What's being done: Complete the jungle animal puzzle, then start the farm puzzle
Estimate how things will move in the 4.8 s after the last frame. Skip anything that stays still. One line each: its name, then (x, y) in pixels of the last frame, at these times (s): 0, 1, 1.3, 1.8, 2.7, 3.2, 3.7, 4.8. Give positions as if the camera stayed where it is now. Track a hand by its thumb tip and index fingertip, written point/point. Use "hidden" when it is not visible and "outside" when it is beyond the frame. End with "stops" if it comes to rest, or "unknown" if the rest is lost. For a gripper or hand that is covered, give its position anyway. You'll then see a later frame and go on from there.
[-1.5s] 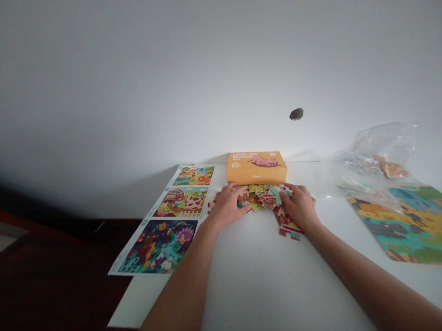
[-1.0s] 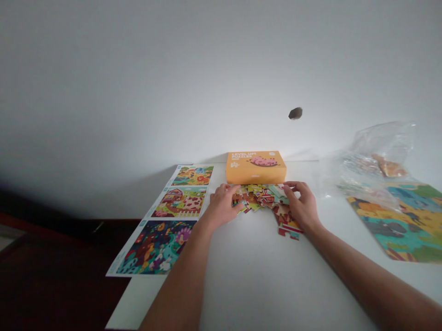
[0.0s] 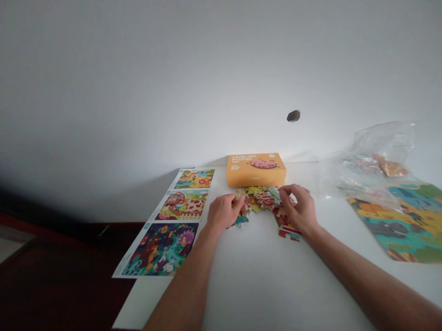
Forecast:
teal and red puzzle piece: (240, 218) (268, 217) (264, 222) (271, 211) hidden hidden hidden hidden
left hand: (244, 197)/(235, 208) (258, 191)/(259, 207) (257, 189)/(256, 210) (250, 188)/(259, 200) (271, 205)/(267, 202) (267, 204)/(269, 200) (266, 201)/(262, 204) (269, 208)/(264, 206)
right hand: (280, 193)/(279, 194) (261, 224)/(261, 223) (255, 233)/(261, 227) (264, 215)/(264, 217) (269, 203)/(277, 215) (279, 193)/(283, 199) (274, 197)/(277, 205) (275, 196)/(274, 193)

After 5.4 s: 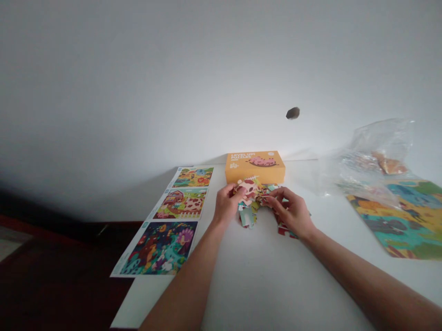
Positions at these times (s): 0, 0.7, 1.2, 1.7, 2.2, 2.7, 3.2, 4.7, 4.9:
spotted cow puzzle piece: (248, 189) (236, 195) (232, 196) (229, 197) (226, 198) (226, 198) (226, 198) hidden hidden
mint and red barn puzzle pieces: (276, 192) (276, 192) (276, 192) (272, 194) (269, 195) (265, 197) (262, 197) (263, 195) (264, 194)
left hand: (245, 189)/(244, 194) (238, 197)/(234, 186) (235, 202)/(242, 190) (260, 217)/(260, 197) (259, 213)/(257, 200) (257, 201)/(260, 193) (250, 187)/(259, 188) (256, 196)/(249, 187) (257, 196)/(253, 191)
right hand: (269, 199)/(270, 199) (258, 234)/(248, 219) (263, 227)/(250, 218) (270, 204)/(273, 183) (271, 206)/(265, 190) (268, 203)/(261, 193) (272, 204)/(260, 198) (271, 201)/(276, 187) (270, 200)/(272, 193)

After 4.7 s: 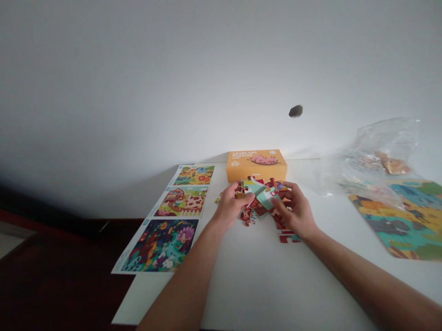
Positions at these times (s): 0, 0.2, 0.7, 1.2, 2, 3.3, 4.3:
brown and green fence puzzle piece: (251, 186) (252, 186) (249, 189) (250, 189) (252, 189) (252, 194) (264, 198)
mint and red barn puzzle pieces: (265, 193) (266, 193) (269, 188) (269, 192) (274, 190) (276, 191) hidden
left hand: (258, 195)/(251, 186) (259, 194)/(255, 189) (259, 194)/(259, 190) (260, 195)/(256, 191) (250, 187)/(251, 189) (248, 191)/(244, 185) (260, 195)/(259, 190)
right hand: (273, 200)/(278, 186) (271, 198)/(274, 192) (276, 191)/(279, 190) (272, 195)/(277, 195) (277, 192)/(281, 191) (280, 191)/(285, 198) (269, 202)/(267, 192)

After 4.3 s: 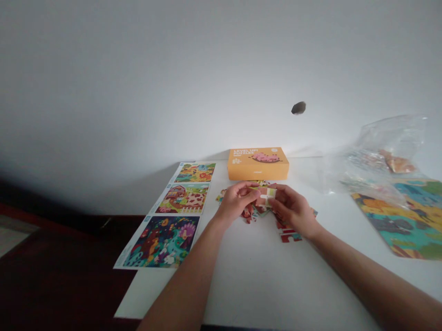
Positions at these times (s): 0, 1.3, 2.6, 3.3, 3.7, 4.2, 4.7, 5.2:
brown and green fence puzzle piece: (266, 196) (268, 209) (289, 256) stops
green and pink puzzle piece: hidden hidden hidden hidden hidden hidden (256, 192) (273, 195)
left hand: (262, 193)/(261, 188) (263, 199)/(261, 202) (258, 193)/(257, 200) (262, 216)/(267, 201) (260, 213)/(266, 200) (250, 201)/(262, 195) (246, 192)/(256, 196) (241, 192)/(251, 197)
right hand: (270, 200)/(269, 190) (275, 203)/(278, 212) (296, 251)/(306, 245) (280, 207)/(282, 200) (284, 203)/(280, 199) (285, 199)/(282, 198) (275, 202)/(273, 200) (279, 197)/(284, 204)

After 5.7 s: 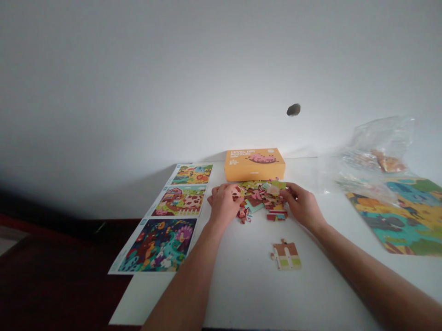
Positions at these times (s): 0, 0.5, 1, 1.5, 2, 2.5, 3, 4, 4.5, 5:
brown and green fence puzzle piece: hidden hidden hidden hidden hidden (235, 191) (264, 200) (262, 250) (262, 253) (259, 257)
spotted cow puzzle piece: (235, 194) (229, 188) (233, 187) (222, 193) (212, 196) (208, 197) (216, 200) stops
left hand: (240, 198)/(237, 186) (226, 188)/(228, 178) (230, 180)/(226, 178) (215, 187)/(216, 179) (226, 197)/(227, 183) (235, 196)/(231, 188) (257, 197)/(254, 199) (256, 253)/(264, 234) (269, 268)/(274, 243) (252, 260)/(270, 254)
right hand: (283, 191)/(280, 188) (282, 193)/(278, 187) (281, 193)/(279, 189) (285, 191)/(281, 185) (284, 192)/(280, 187) (285, 188)/(283, 183) (268, 209)/(270, 214) (283, 242)/(292, 235) stops

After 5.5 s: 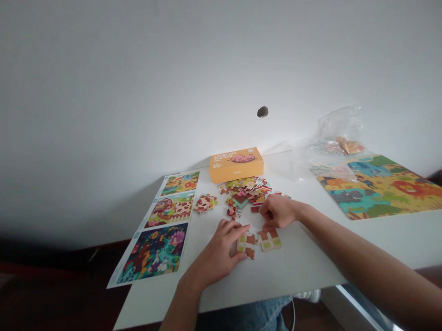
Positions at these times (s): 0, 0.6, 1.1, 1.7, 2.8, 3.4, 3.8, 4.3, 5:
left hand: (246, 255)/(253, 227) (254, 254)/(258, 237) (255, 253)/(262, 247) (259, 257)/(259, 232) (244, 256)/(254, 237) (257, 259)/(261, 236) (257, 257)/(260, 237) (251, 253)/(253, 239) (252, 257)/(254, 241)
right hand: (266, 229)/(273, 223) (266, 229)/(273, 223) (266, 229)/(273, 223) (266, 229)/(273, 223) (264, 232)/(271, 224) (266, 230)/(272, 224) (266, 230)/(273, 224) (262, 232)/(271, 229) (264, 242)/(274, 238)

